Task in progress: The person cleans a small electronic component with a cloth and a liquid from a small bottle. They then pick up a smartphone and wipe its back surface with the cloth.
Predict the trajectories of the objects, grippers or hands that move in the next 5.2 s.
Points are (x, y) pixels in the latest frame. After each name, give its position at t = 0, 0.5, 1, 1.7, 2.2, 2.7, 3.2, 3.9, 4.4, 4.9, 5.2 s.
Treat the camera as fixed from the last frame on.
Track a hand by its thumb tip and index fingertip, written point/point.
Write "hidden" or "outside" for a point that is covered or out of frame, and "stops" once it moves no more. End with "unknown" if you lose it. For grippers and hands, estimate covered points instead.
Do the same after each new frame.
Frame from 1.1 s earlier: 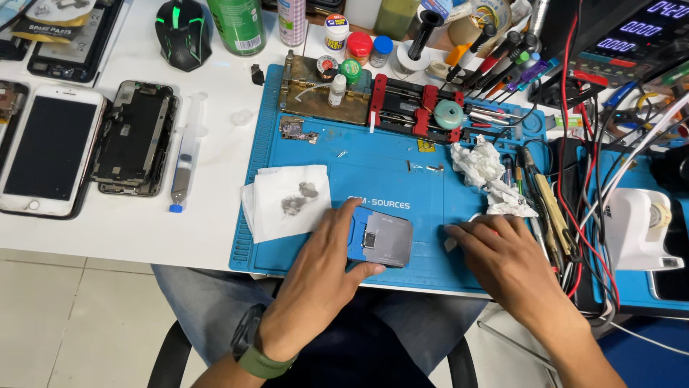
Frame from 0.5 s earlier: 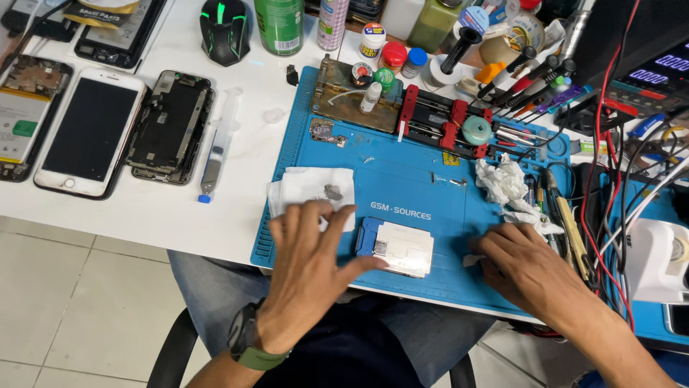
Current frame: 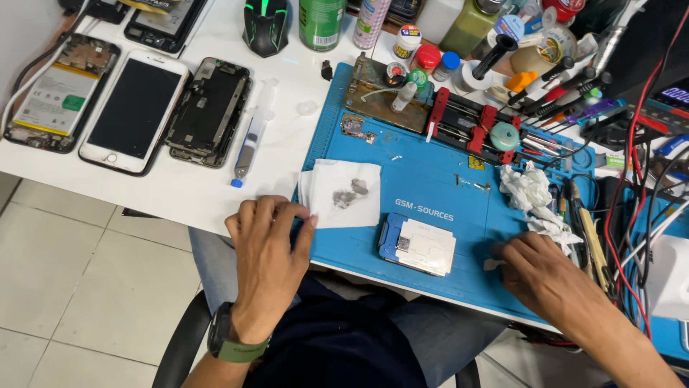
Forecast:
crumpled white tissue: (534, 202) (534, 202) (534, 202) (534, 202) (529, 189) (570, 193) (612, 232) (613, 265) (491, 245) (497, 275) (492, 261)
white plastic spatula: (494, 264) (494, 264) (494, 264) (494, 264) (494, 264) hidden hidden (518, 197) (470, 164) (350, 159) (339, 181)
left hand: (315, 220)/(307, 217) (319, 227)/(314, 223) (322, 229)/(316, 224) (499, 281)/(491, 282) (502, 247)/(499, 246) (500, 235)/(534, 237) (528, 248)/(546, 252) (508, 206)/(532, 180) (475, 167)/(474, 148) (356, 160)/(347, 157) (337, 177)/(329, 178)
right hand: (502, 272)/(502, 271) (509, 272)/(511, 273) (498, 266)/(510, 273) (511, 267)/(503, 253) (521, 245)/(527, 225) (612, 226)/(616, 218) (668, 242)/(664, 226) (680, 242)/(684, 245) (486, 275)/(485, 249) (515, 307)/(495, 283) (506, 289)/(483, 259)

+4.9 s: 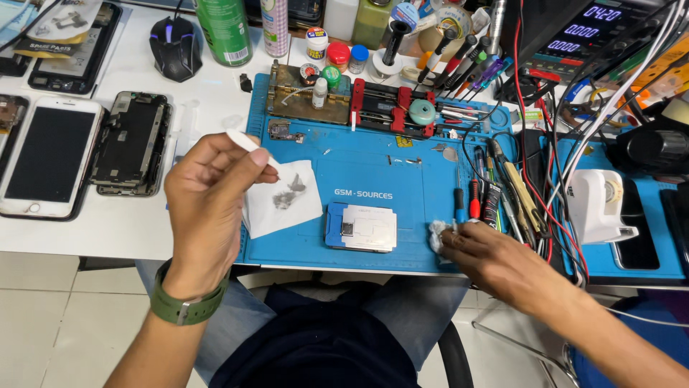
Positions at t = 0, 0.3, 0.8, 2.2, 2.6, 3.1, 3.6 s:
crumpled white tissue: (440, 237) (434, 225) (442, 246) (413, 206) (457, 169) (442, 174) (456, 182)
white plastic spatula: (258, 153) (257, 177) (291, 194) (365, 222) (371, 210) (378, 212) (378, 208)
left hand: (264, 153)/(255, 152) (254, 173)/(246, 176) (287, 195)/(283, 188) (381, 220)/(371, 218) (381, 205)/(366, 196) (384, 204)/(367, 211) (377, 212)/(374, 204)
right hand: (460, 262)/(439, 244) (450, 247)/(425, 225) (452, 263)/(435, 253) (397, 205)/(395, 200) (468, 170)/(458, 152) (436, 172)/(434, 154) (469, 165)/(452, 179)

